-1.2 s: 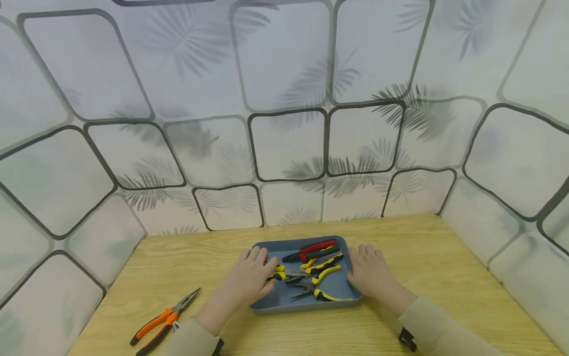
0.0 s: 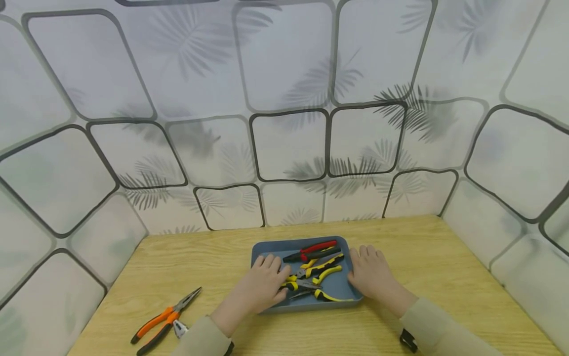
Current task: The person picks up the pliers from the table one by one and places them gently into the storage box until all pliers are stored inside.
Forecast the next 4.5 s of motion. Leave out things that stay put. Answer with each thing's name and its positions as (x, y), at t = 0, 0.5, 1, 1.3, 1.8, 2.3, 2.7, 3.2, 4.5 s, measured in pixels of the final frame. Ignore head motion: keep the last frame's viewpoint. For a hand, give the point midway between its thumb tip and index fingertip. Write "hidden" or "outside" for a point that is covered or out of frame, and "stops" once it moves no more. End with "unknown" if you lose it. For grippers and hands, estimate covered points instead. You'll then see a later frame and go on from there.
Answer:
left hand: (287, 282) (282, 277) (283, 280) (282, 280) (275, 279) (267, 280) (259, 277) (252, 279) (231, 295)

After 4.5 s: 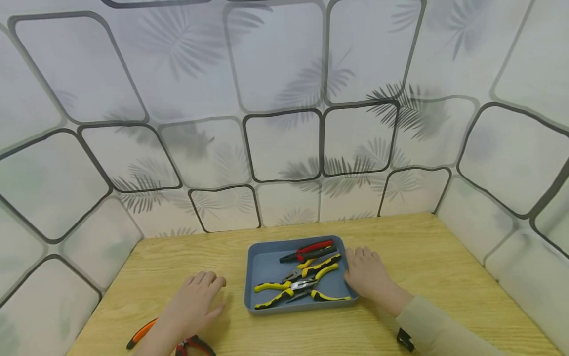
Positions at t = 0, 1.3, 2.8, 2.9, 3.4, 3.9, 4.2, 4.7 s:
orange and black long-nose pliers: (148, 327) (148, 327) (148, 327) (148, 327) (148, 327) (148, 327) (148, 327) (169, 317)
left hand: (227, 297) (206, 300) (180, 306) (178, 308) (169, 313) (165, 317) (166, 320) (168, 325)

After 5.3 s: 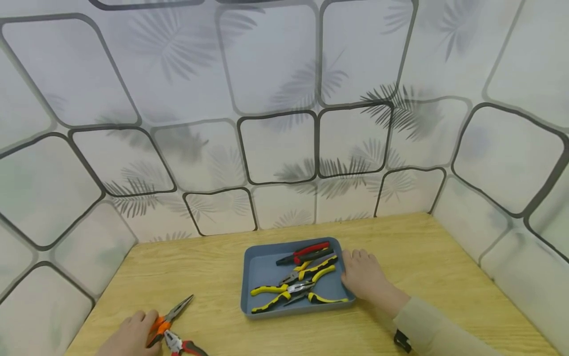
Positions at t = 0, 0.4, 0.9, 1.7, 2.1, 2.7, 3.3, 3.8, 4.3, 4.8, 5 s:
orange and black long-nose pliers: (162, 324) (161, 324) (162, 324) (161, 323) (160, 320) (159, 317) (161, 312) (163, 308) (166, 305) (171, 302) (175, 300)
left hand: (160, 334) (160, 336) (162, 335) (162, 328) (162, 323) (161, 320) (165, 311) (166, 306) (170, 303) (176, 301) (179, 300)

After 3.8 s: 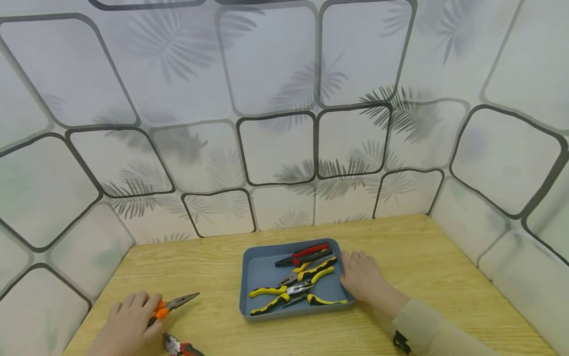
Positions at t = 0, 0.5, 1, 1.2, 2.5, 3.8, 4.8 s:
orange and black long-nose pliers: (161, 311) (163, 307) (169, 304) (173, 302) (183, 292) (204, 277) (221, 275)
left hand: (164, 309) (168, 305) (174, 303) (177, 302) (188, 295) (207, 279) (222, 276)

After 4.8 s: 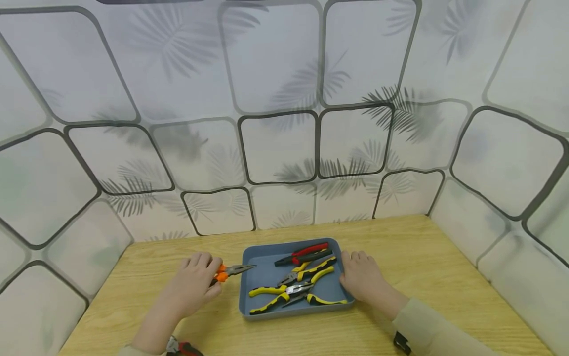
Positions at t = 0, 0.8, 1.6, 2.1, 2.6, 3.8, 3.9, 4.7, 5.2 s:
orange and black long-nose pliers: (220, 274) (231, 272) (241, 270) (248, 270) (253, 272) (269, 273) (271, 274) (277, 275) (280, 276)
left hand: (221, 275) (230, 274) (240, 271) (245, 273) (252, 275) (267, 276) (268, 276) (273, 277) (276, 277)

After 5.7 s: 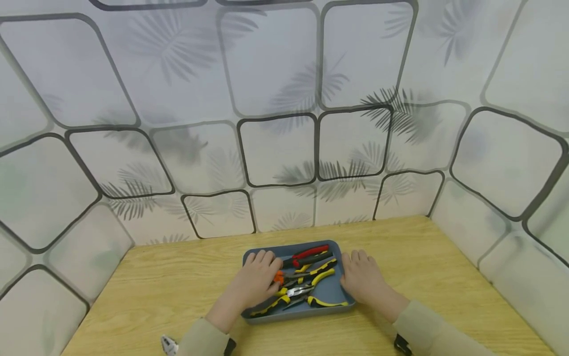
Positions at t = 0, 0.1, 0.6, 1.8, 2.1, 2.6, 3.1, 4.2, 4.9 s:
left hand: (280, 276) (281, 275) (280, 275) (275, 279) (272, 279) (266, 281) (261, 282) (250, 285) (245, 288)

